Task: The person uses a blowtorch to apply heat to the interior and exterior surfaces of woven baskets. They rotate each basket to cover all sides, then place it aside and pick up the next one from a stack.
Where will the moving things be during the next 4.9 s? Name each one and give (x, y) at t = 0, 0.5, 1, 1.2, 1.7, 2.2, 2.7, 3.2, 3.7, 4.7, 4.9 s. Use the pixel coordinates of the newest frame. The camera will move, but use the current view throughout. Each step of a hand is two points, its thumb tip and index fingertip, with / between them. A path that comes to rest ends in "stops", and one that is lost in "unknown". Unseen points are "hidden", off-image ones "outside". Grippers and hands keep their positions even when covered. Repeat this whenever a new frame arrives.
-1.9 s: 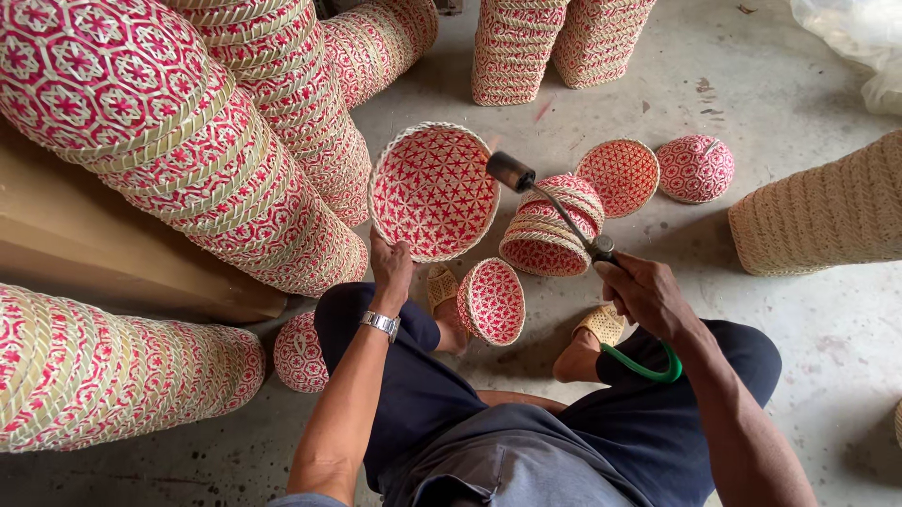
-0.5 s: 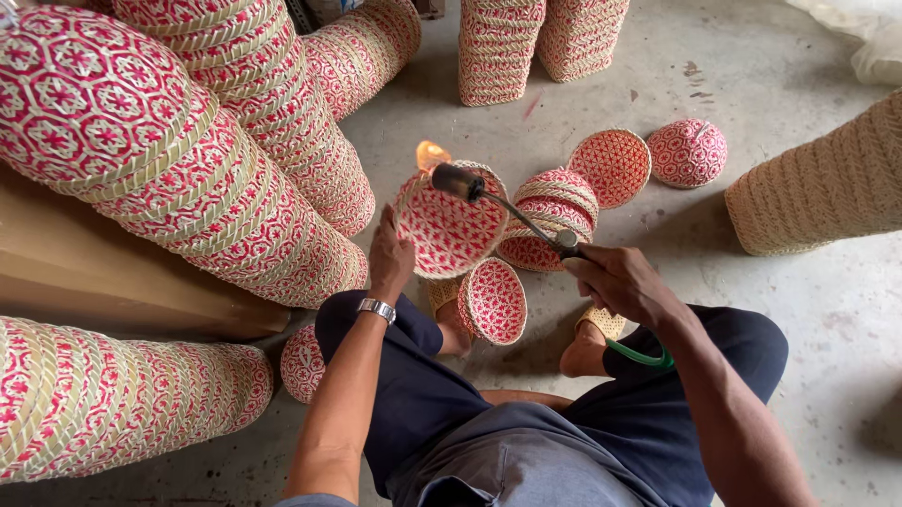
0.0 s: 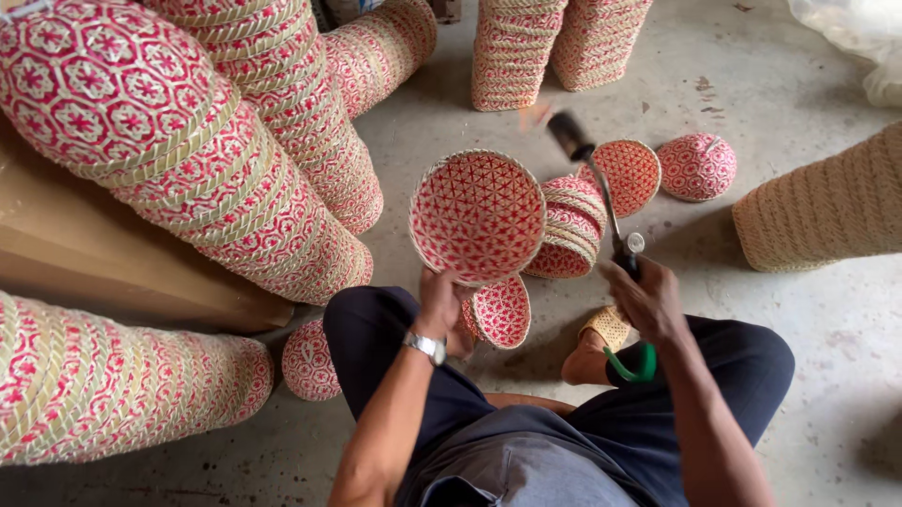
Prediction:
gas blowtorch with green hose: (613, 223) (621, 202) (598, 214) (583, 254) (557, 257) (549, 255) (542, 265) (519, 271) (548, 272) (587, 251) (586, 246)
red and cream woven dome basket: (476, 217) (540, 265) (529, 292) (511, 245) (488, 233) (498, 231) (466, 209) (458, 205) (404, 191) (439, 209) (452, 218)
left hand: (459, 268)/(457, 250) (461, 258)/(448, 242) (479, 257)/(479, 259) (461, 256)/(462, 248) (453, 262)/(444, 238) (454, 268)/(460, 259) (437, 258)/(430, 245) (435, 259)/(421, 243) (400, 250)/(390, 241) (395, 240)/(397, 234) (404, 238)/(407, 233)
right hand: (605, 265)/(613, 282) (603, 247)/(616, 258) (600, 254)/(615, 252) (612, 285)/(614, 294) (586, 298)/(586, 283) (566, 293)/(572, 287) (562, 301)/(570, 297) (543, 299)/(552, 299) (576, 314)/(574, 303) (609, 286)/(616, 300) (604, 278)/(610, 290)

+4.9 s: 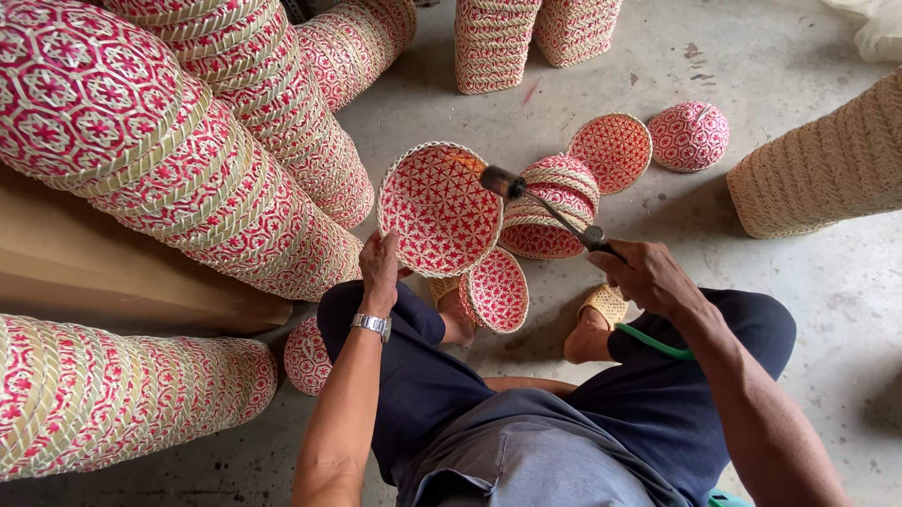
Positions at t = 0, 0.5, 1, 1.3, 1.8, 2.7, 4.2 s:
gas blowtorch with green hose: (572, 227) (573, 225) (565, 233) (542, 255) (591, 198) (606, 214) (565, 263)
red and cream woven dome basket: (440, 208) (448, 212) (445, 220) (470, 216) (499, 251) (477, 262) (393, 182)
left hand: (392, 231)/(396, 226) (402, 229)/(408, 227) (395, 215)/(396, 214) (415, 216)/(421, 234) (435, 237)/(433, 262) (426, 247)/(432, 246) (327, 220)/(345, 201)
right hand: (592, 257)/(600, 269) (594, 254)/(602, 274) (590, 259)/(598, 279) (562, 278)/(566, 274) (577, 245)/(597, 252) (619, 250)/(625, 277) (597, 288)/(615, 308)

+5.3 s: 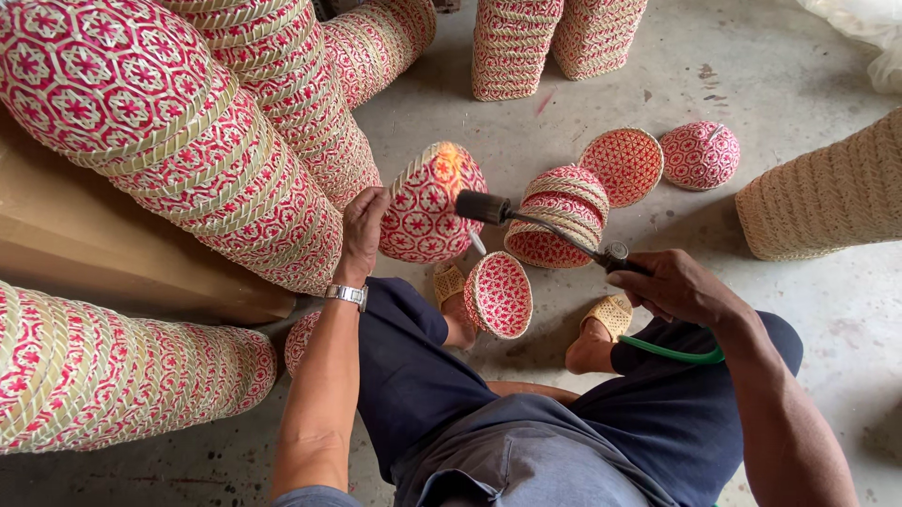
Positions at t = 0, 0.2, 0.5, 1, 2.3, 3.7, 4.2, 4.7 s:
gas blowtorch with green hose: (581, 246) (589, 243) (588, 232) (566, 263) (623, 222) (598, 167) (546, 132) (595, 153)
red and cream woven dome basket: (430, 204) (428, 201) (441, 206) (433, 193) (448, 201) (272, 322) (300, 325) (310, 318)
left hand: (385, 194)/(394, 204) (375, 199)/(383, 201) (393, 214)/(405, 211) (386, 213)/(393, 199) (384, 200)/(396, 196) (231, 397)/(265, 365) (320, 342)/(305, 350) (310, 317)/(291, 316)
right hand: (614, 276)/(635, 299) (621, 275)/(636, 298) (613, 264)/(628, 287) (600, 288)/(614, 304) (648, 256)/(660, 282) (633, 222)/(652, 251) (629, 232)/(646, 257) (631, 238)/(644, 258)

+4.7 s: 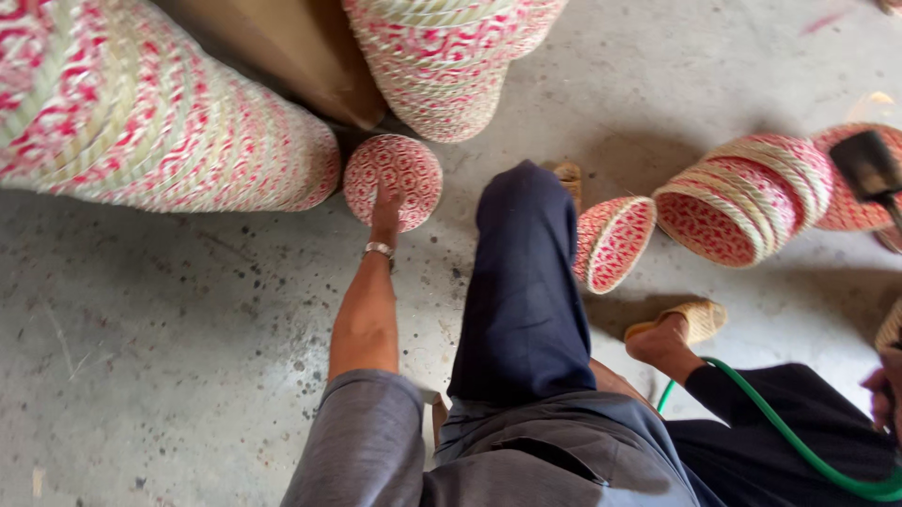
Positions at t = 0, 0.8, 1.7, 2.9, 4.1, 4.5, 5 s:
gas blowtorch with green hose: (891, 211) (884, 222) outside (891, 366) outside outside outside
red and cream woven dome basket: (393, 182) (382, 199) stops
red and cream woven dome basket: (613, 244) (607, 243) (625, 237) (614, 45) (632, 145) (652, 109) (657, 117)
left hand: (403, 191)/(380, 174) (633, 305)/(626, 301) (665, 236)/(638, 235) (558, 82)/(599, 56) (710, 115)/(649, 141) (674, 80)/(661, 108) (658, 148)/(664, 160)
right hand: (841, 336)/(835, 365) (849, 280)/(839, 280) (896, 306)/(871, 308) outside/(883, 457) outside outside outside

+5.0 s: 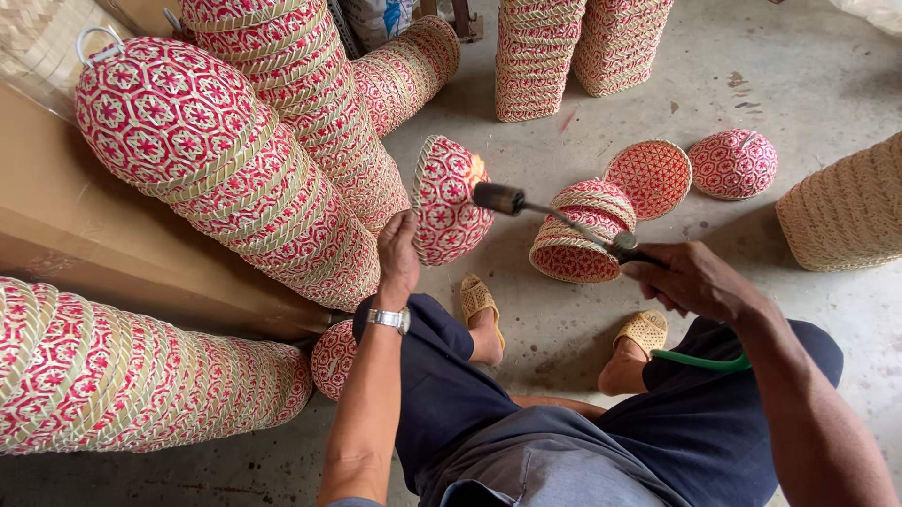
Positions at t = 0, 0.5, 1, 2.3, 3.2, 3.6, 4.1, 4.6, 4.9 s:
gas blowtorch with green hose: (593, 237) (605, 239) (608, 241) (616, 232) (584, 208) (604, 188) (614, 193) (600, 208) (549, 259)
red and cream woven dome basket: (450, 200) (442, 199) (432, 190) (429, 180) (468, 203) (494, 215) (557, 285) (526, 251) (511, 229)
left hand: (410, 217)/(420, 220) (394, 220)/(403, 207) (377, 222)/(389, 207) (433, 259)/(437, 246) (464, 276)/(465, 272) (512, 289)/(510, 280) (510, 251)/(476, 211) (471, 265)/(474, 261) (469, 270)/(467, 257)
right hand: (622, 266)/(636, 288) (634, 272)/(646, 295) (641, 275)/(652, 300) (645, 264)/(658, 281) (600, 245)/(610, 247) (587, 239)/(609, 251) (606, 246)/(627, 239) (617, 247)/(625, 267) (575, 293)/(585, 293)

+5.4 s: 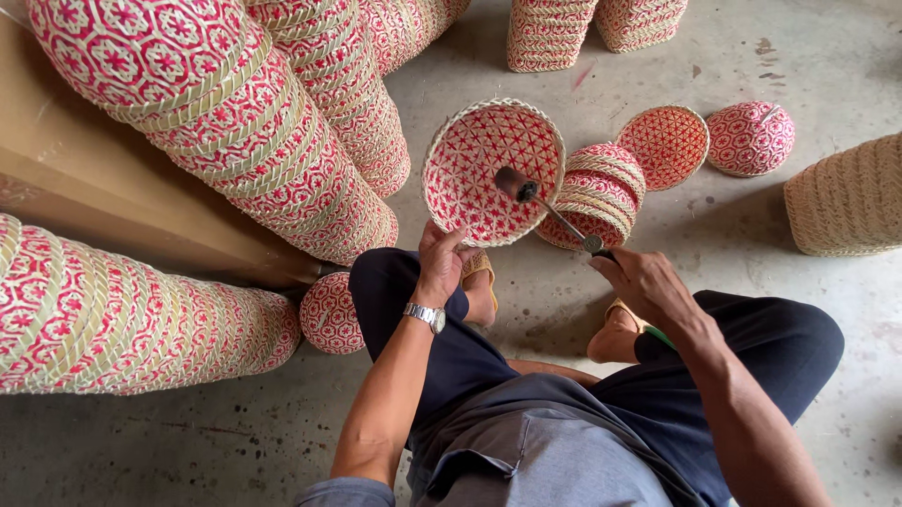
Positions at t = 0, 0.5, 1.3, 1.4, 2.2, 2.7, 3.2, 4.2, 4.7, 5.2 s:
gas blowtorch with green hose: (574, 231) (578, 250) (592, 241) (598, 237) (605, 221) (628, 239) (626, 230) (643, 184) (631, 173) (654, 215)
red and cream woven dome basket: (493, 172) (441, 154) (432, 150) (436, 152) (474, 169) (477, 168) (476, 185) (537, 229) (543, 230) (458, 175)
left hand: (462, 229)/(453, 214) (441, 219)/(425, 204) (438, 215)/(419, 196) (438, 218)/(421, 196) (438, 213)/(433, 199) (432, 201)/(430, 196) (420, 189)/(420, 203) (474, 226)/(469, 229) (551, 321)/(559, 286) (381, 194)/(398, 178)
right hand: (593, 267)/(600, 261) (610, 286)/(613, 282) (621, 278)/(623, 283) (624, 276)/(626, 286) (632, 252)/(633, 265) (652, 272)/(656, 299) (650, 258)/(655, 293) (626, 235)/(644, 250) (614, 222)/(627, 236) (676, 256)/(687, 286)

